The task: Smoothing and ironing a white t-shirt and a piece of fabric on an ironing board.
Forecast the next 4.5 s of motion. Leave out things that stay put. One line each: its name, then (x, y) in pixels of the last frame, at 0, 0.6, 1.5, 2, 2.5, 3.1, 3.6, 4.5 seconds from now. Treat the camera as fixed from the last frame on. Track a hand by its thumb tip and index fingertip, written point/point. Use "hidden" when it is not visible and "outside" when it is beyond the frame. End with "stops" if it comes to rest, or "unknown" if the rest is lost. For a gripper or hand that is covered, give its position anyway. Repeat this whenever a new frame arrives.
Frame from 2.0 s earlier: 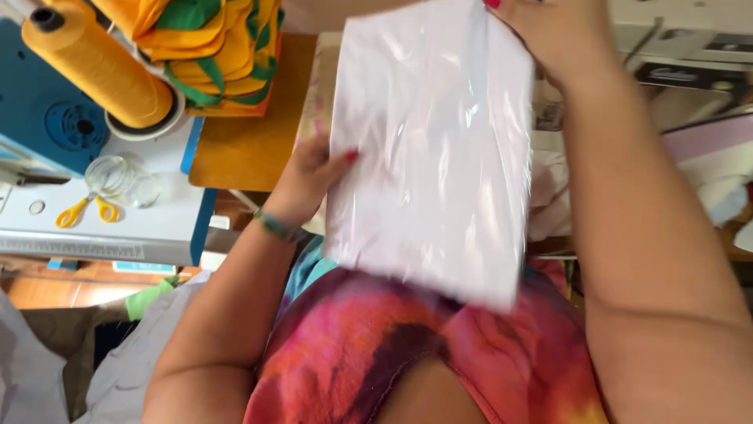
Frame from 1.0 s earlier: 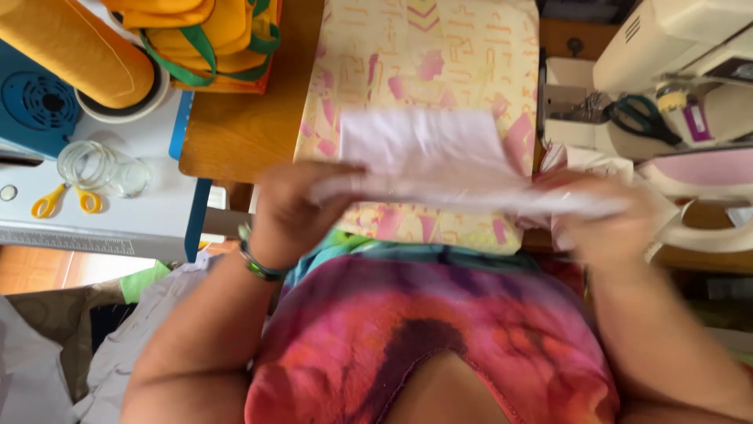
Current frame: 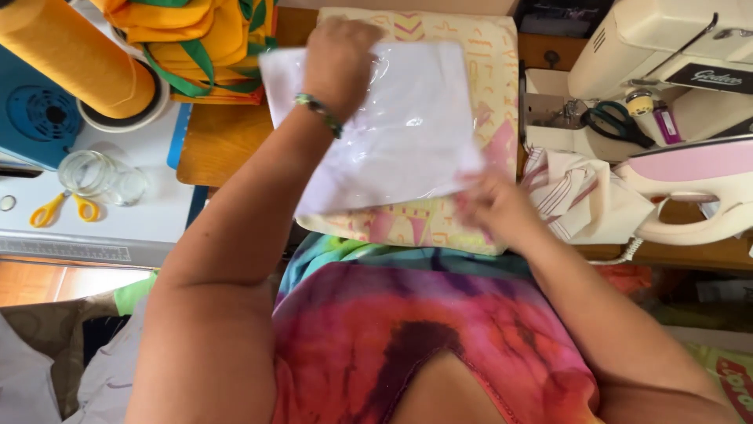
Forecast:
clear plastic bag: (386, 130) (375, 138) stops
left hand: (377, 71)/(379, 44) (421, 193)/(419, 147) (430, 198)/(420, 142) (427, 203)/(420, 145) (433, 160)/(441, 148) (433, 157)/(437, 120) (441, 144)/(445, 109) (438, 120)/(446, 106)
right hand: (471, 203)/(462, 175) (437, 205)/(434, 191) (446, 190)/(450, 189) (518, 154)/(518, 154) (447, 163)/(464, 145) (530, 130)/(534, 125) (453, 100)/(458, 88) (471, 138)/(471, 129)

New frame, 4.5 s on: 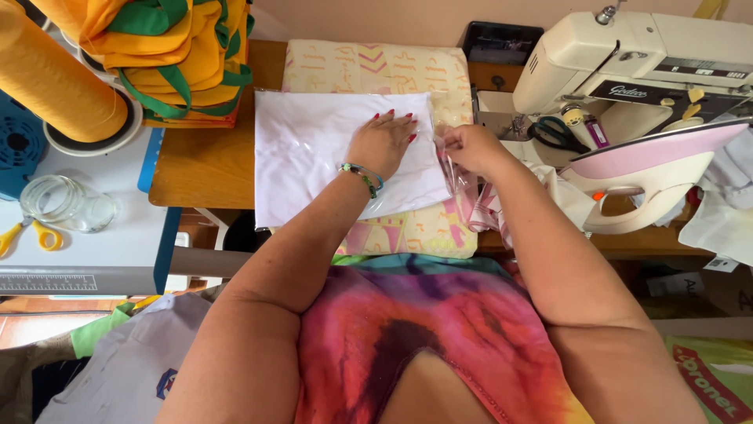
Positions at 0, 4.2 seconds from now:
white t-shirt: (345, 153) (414, 151)
left hand: (411, 136)/(417, 123) (387, 205)/(391, 177)
right hand: (442, 151)/(441, 144) (685, 265)/(681, 241)

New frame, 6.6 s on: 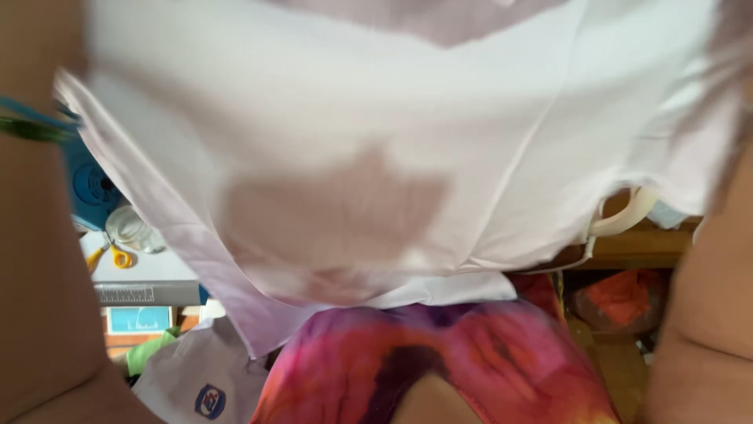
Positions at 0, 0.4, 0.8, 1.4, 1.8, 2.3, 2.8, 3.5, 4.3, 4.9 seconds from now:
white t-shirt: (388, 165) (380, 183) (372, 190) (376, 192) (372, 199) (372, 202) (372, 205) (395, 199) (397, 202) (372, 201)
left hand: (317, 31)/outside (318, 62)/(318, 29) (297, 197)/(292, 187) (253, 192)/(245, 191) (243, 216)/(229, 198) (248, 221)/(236, 203) (250, 237)/(237, 214) (388, 127)/(385, 111) (378, 113)/(375, 105) (255, 232)/(230, 221)

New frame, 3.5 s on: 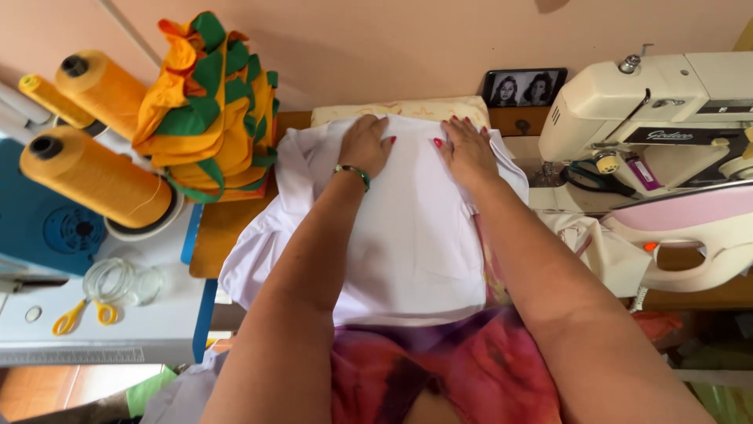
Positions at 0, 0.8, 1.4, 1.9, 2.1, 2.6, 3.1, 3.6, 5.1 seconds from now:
white t-shirt: (400, 218) (399, 218) (372, 231) (372, 238) (372, 238) (367, 242) stops
left hand: (392, 142)/(388, 123) (380, 125)/(377, 117) (241, 278)/(211, 267) (219, 260)/(208, 258) (218, 266)/(200, 257) (202, 289)/(190, 275) (330, 255)/(337, 229) (433, 162)/(421, 130) (373, 201)/(356, 171)
right hand: (437, 143)/(442, 126) (464, 123)/(475, 121) (481, 257)/(491, 250) (476, 265)/(488, 260) (467, 281)/(486, 259) (483, 297)/(491, 268) (457, 247)/(447, 227) (463, 282)/(473, 241) unknown

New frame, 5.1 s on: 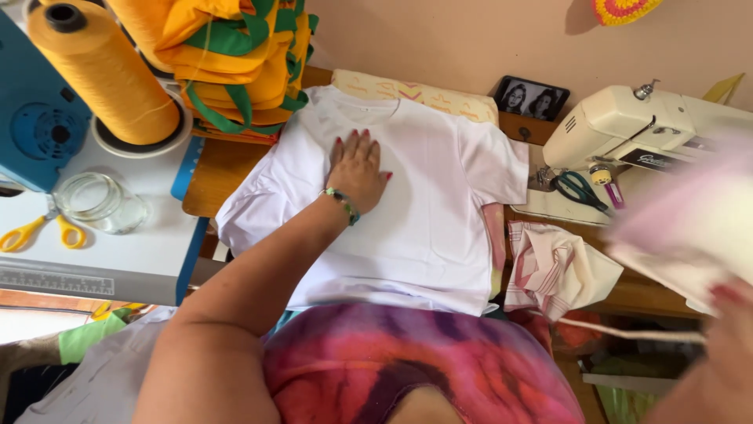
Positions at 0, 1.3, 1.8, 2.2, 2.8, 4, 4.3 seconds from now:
pink and white iron: hidden (427, 175) (429, 191) (432, 157) (466, 236) (641, 238) (641, 238)
left hand: (387, 173)/(375, 142) (346, 121)/(353, 133) (336, 114)/(348, 118) (338, 117)/(346, 118) (379, 158)/(368, 129) (379, 165)/(358, 129) (380, 165)/(357, 130)

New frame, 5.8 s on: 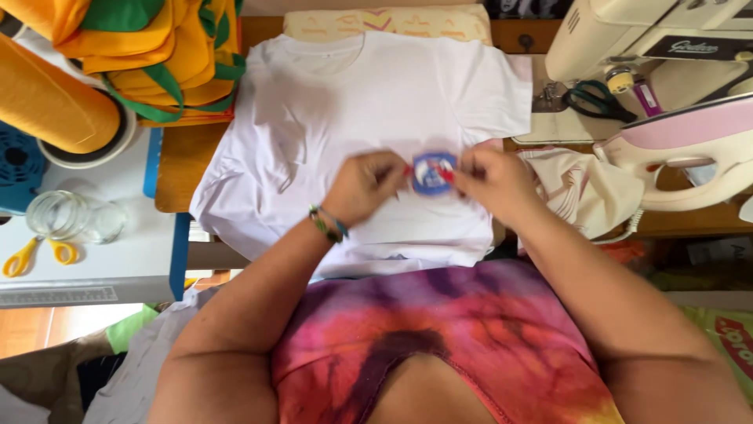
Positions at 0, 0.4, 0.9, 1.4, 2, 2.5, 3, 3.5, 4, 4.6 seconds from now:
blue emblem patch: (433, 173) (399, 127) stops
left hand: (403, 169)/(409, 174) (360, 138)/(359, 121) (384, 141)/(379, 105) stops
right hand: (449, 180)/(458, 174) (415, 130)/(418, 112) (416, 126)/(420, 107) (414, 127)/(417, 107) (411, 128)/(411, 105) (437, 108)/(434, 93) (412, 183)/(411, 145) stops

